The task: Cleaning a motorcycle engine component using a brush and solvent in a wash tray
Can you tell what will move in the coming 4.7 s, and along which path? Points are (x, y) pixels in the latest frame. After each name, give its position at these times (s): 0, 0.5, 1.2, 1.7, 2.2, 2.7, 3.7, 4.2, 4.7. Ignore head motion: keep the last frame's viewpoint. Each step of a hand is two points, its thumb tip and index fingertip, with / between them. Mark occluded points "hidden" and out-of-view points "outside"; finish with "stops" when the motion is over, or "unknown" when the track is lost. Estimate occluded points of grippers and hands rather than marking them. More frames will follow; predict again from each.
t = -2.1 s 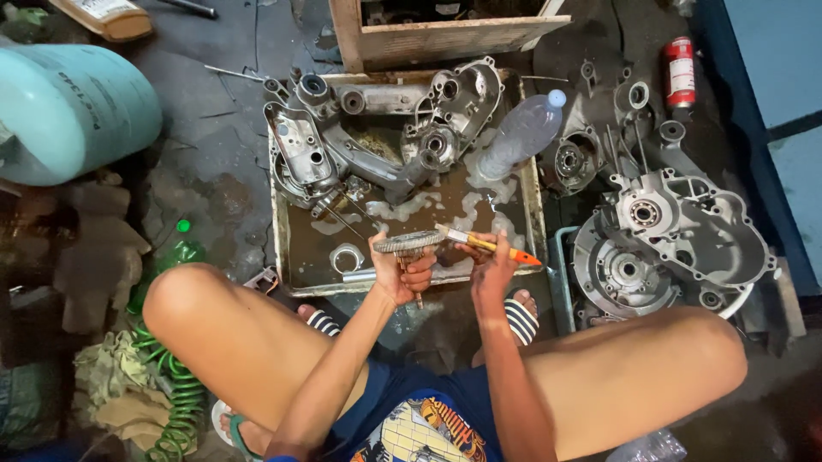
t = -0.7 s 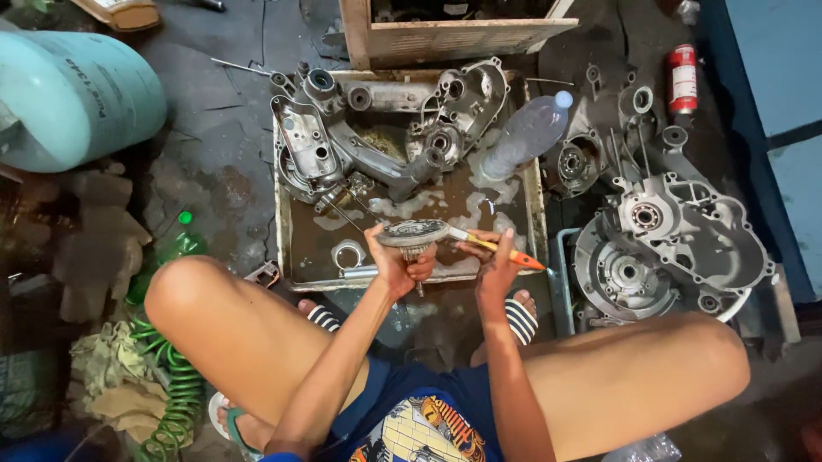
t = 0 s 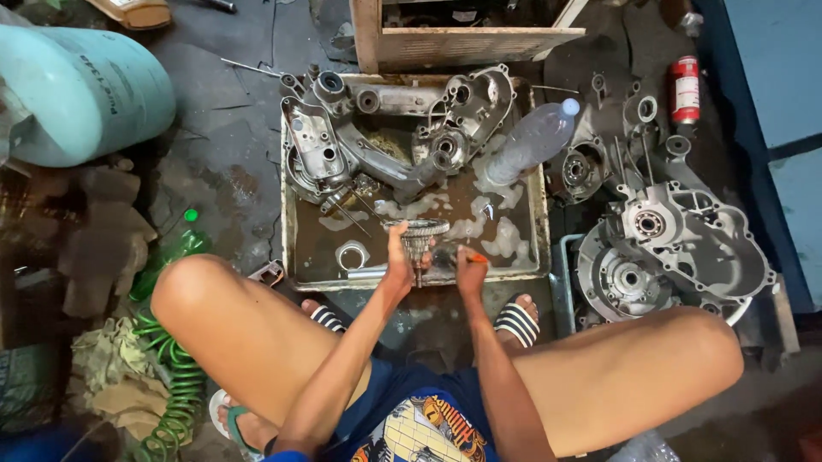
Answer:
metal gear cluster with shaft: (417, 236) (416, 233) (440, 254) (445, 252) (448, 260) stops
orange-handled paintbrush: (465, 255) (488, 249) (487, 212) (496, 195) (494, 194) (496, 193) stops
left hand: (405, 219)/(429, 231) (403, 212)/(403, 216) (466, 285)/(433, 257) (466, 288)/(437, 248) (470, 292)/(441, 253) (466, 300)/(446, 250) (466, 293)/(446, 243) (469, 293)/(447, 243) (473, 295)/(447, 241)
right hand: (459, 246)/(457, 250) (486, 239)/(470, 238) (460, 199)/(457, 223) (469, 181)/(472, 208) (468, 179)/(459, 202) (472, 176)/(467, 194) (483, 176)/(470, 193) (485, 174)/(470, 197) (490, 177)/(479, 194)

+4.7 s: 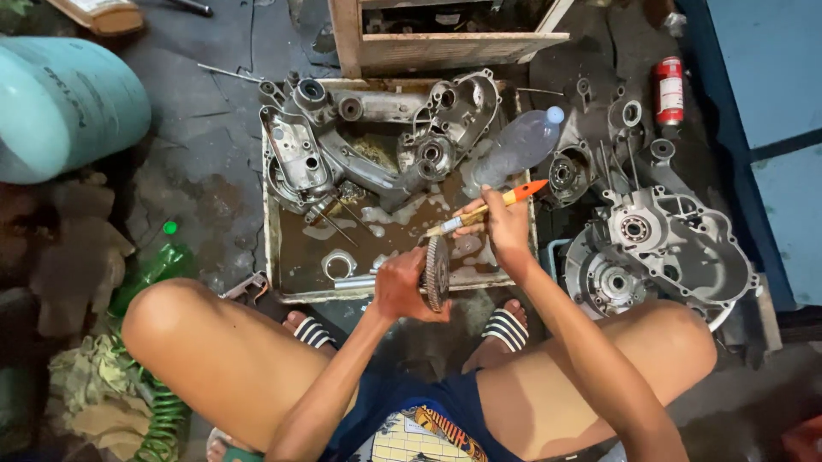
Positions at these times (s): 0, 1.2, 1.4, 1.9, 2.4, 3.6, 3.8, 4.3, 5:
metal gear cluster with shaft: (434, 273) (420, 266) (418, 259) (409, 254) (411, 252) (412, 255) stops
orange-handled paintbrush: (485, 209) (479, 259) (479, 261) (451, 310) (438, 319) (434, 328) (441, 323) (442, 318) (448, 309)
left hand: (460, 309)/(433, 254) (411, 273)/(417, 251) (396, 257)/(416, 267) (386, 230)/(417, 247) (390, 232)/(416, 246) (398, 232)/(419, 252) (400, 233)/(418, 252) (418, 243)/(423, 266) (425, 244)/(420, 265)
right hand: (474, 189)/(464, 206) (451, 241)/(439, 267) (448, 242)/(438, 268) (427, 291)/(428, 286) (414, 304)/(417, 298) (412, 314)/(413, 304) (421, 312)/(423, 299) (421, 297)/(425, 291) (425, 294)/(428, 287)

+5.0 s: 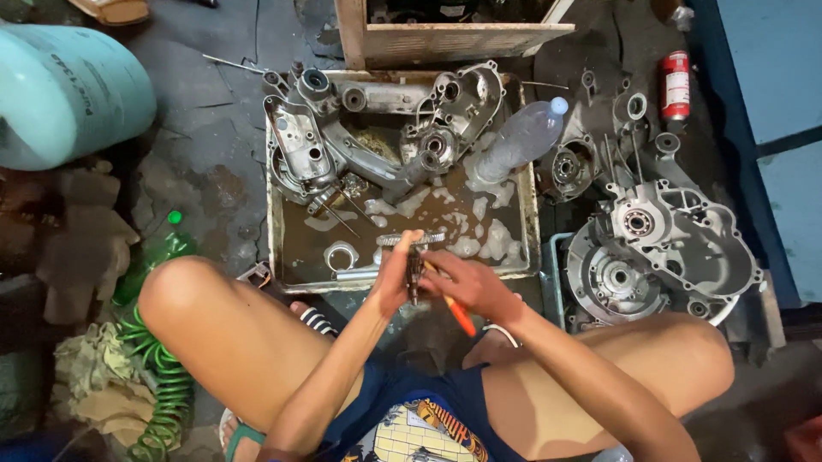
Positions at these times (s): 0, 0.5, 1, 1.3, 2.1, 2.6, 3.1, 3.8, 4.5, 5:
orange-handled paintbrush: (448, 298) (443, 315) (447, 317) (452, 311) (437, 329) (457, 300) (437, 327) (436, 321) (444, 306) (441, 326)
left hand: (427, 233)/(422, 255) (401, 224)/(418, 244) (394, 222)/(416, 239) (390, 219)/(418, 237) (390, 215)/(427, 239) (388, 222)/(416, 230) (391, 218)/(426, 237) (420, 231)/(430, 249) (421, 231)/(426, 250) (391, 217)/(425, 238)
right hand: (425, 282)/(429, 275) (424, 298)/(426, 292) (426, 303)/(423, 280) (425, 301)/(422, 276) (414, 318)/(414, 308) (431, 285)/(432, 275) (418, 317)/(422, 310) (410, 306)/(412, 298) (427, 292)/(426, 278) (420, 317)/(423, 309)

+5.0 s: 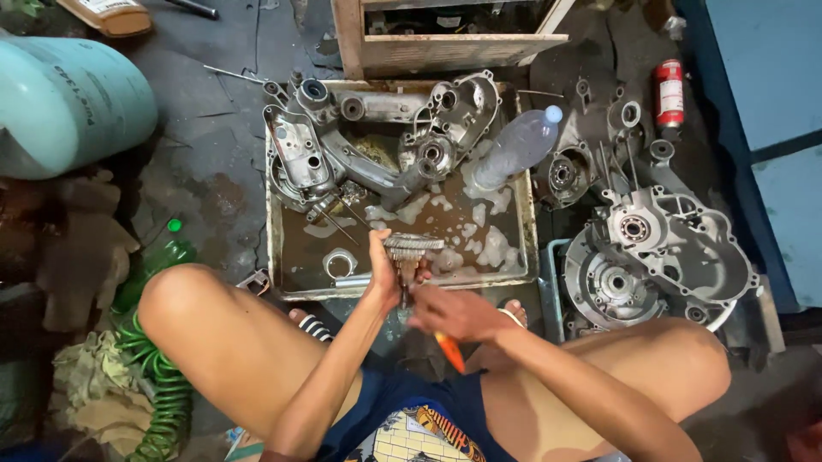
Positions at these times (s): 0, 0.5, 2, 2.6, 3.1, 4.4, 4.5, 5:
orange-handled paintbrush: (439, 332) (455, 311) (442, 330) (449, 323) (455, 309) (463, 303) (464, 307) (469, 298)
left hand: (390, 224)/(423, 244) (380, 226)/(409, 236) (380, 225)/(428, 249) (380, 225)/(416, 233) (372, 229)/(423, 241) (379, 229)/(441, 236) stops
right hand: (419, 323)/(421, 315) (430, 292)/(431, 285) (430, 320)/(430, 306) (435, 317)/(432, 306) (444, 300)/(442, 287) (446, 287)/(442, 280) (448, 290)/(444, 284) (454, 282)/(455, 276)

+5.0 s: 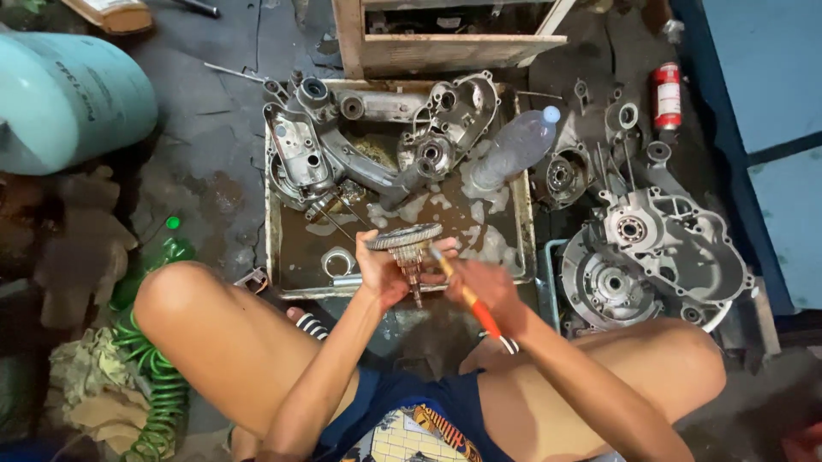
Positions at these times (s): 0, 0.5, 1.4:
orange-handled paintbrush: (466, 295) (454, 305) (449, 313)
right hand: (452, 280)/(452, 273) (440, 295)/(438, 283) (434, 295)/(430, 289)

